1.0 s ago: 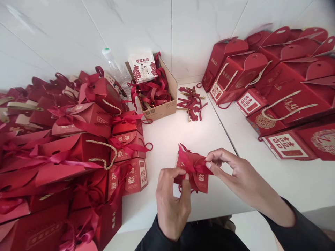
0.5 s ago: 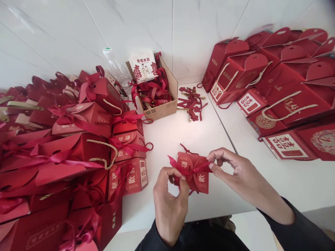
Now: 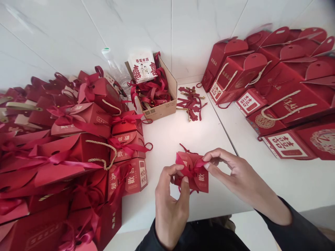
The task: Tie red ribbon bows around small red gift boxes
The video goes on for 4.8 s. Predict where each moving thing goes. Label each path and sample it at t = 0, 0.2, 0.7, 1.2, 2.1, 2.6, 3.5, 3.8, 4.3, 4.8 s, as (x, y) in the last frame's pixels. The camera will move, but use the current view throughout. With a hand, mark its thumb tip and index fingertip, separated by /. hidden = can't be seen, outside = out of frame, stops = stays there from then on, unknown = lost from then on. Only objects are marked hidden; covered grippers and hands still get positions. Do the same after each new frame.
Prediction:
small red gift box with gold characters: (193, 172) (193, 172) (192, 172) (192, 172) (191, 170) (194, 176) (193, 180) (193, 181) (193, 181) (191, 176)
red satin ribbon bow: (191, 169) (191, 171) (190, 172) (191, 174) (193, 172) (196, 173) (191, 177) (195, 176) (195, 179) (192, 180)
left hand: (182, 176)/(183, 169) (179, 177)/(182, 166) (179, 178)/(170, 156) (179, 175)/(182, 169) (181, 170)/(184, 171) (187, 175)/(187, 172) (178, 173)/(182, 180) (184, 178)/(184, 180) (185, 183)/(186, 183) (181, 179)/(182, 179)
right hand: (207, 162)/(205, 164) (209, 160)/(208, 162) (205, 160)/(203, 159) (205, 161)/(206, 162) (197, 189)/(195, 195) (201, 165)/(203, 169) (208, 163)/(208, 158) (207, 171)/(206, 155) (207, 177)/(208, 171) (191, 194)/(185, 197)

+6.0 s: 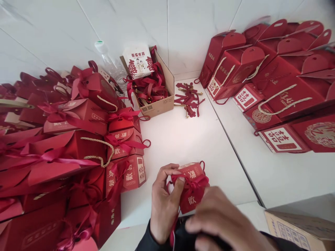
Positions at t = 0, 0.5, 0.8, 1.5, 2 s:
left hand: (180, 176)/(181, 175) (185, 184)/(179, 169) (188, 183)/(180, 169) (183, 189)/(186, 189) (179, 187)/(183, 188)
right hand: (193, 224)/(186, 221) (203, 190)/(204, 193) (222, 195)/(223, 201) (205, 182)/(204, 184) (200, 175)/(204, 185)

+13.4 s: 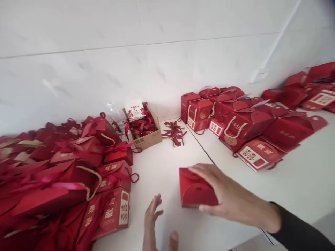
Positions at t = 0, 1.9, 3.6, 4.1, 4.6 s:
small red gift box with rounded flaps: (197, 188) hidden (171, 196) (168, 199) (169, 200)
right hand: (200, 202)/(187, 167) (122, 138)/(122, 131) unknown

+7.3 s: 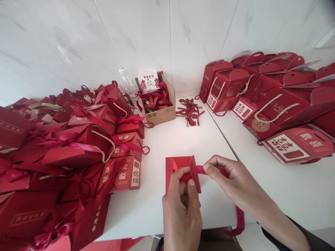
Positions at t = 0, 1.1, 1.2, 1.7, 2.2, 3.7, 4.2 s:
small red gift box with rounded flaps: (182, 174) (182, 171) (181, 171) (178, 170) (181, 174) (193, 177) (196, 179)
long red satin ribbon: (230, 188) (226, 186) (231, 186) (204, 172) (176, 168) hidden (177, 187)
left hand: (192, 176)/(190, 170) (189, 172)/(192, 179) (189, 173)/(192, 181) (169, 178)/(171, 175) (163, 173)/(161, 166) unknown
right hand: (202, 164)/(208, 178) (200, 158)/(198, 164) (202, 151)/(199, 152) (174, 176)/(173, 180) (176, 164)/(175, 170) (201, 175)/(197, 154) unknown

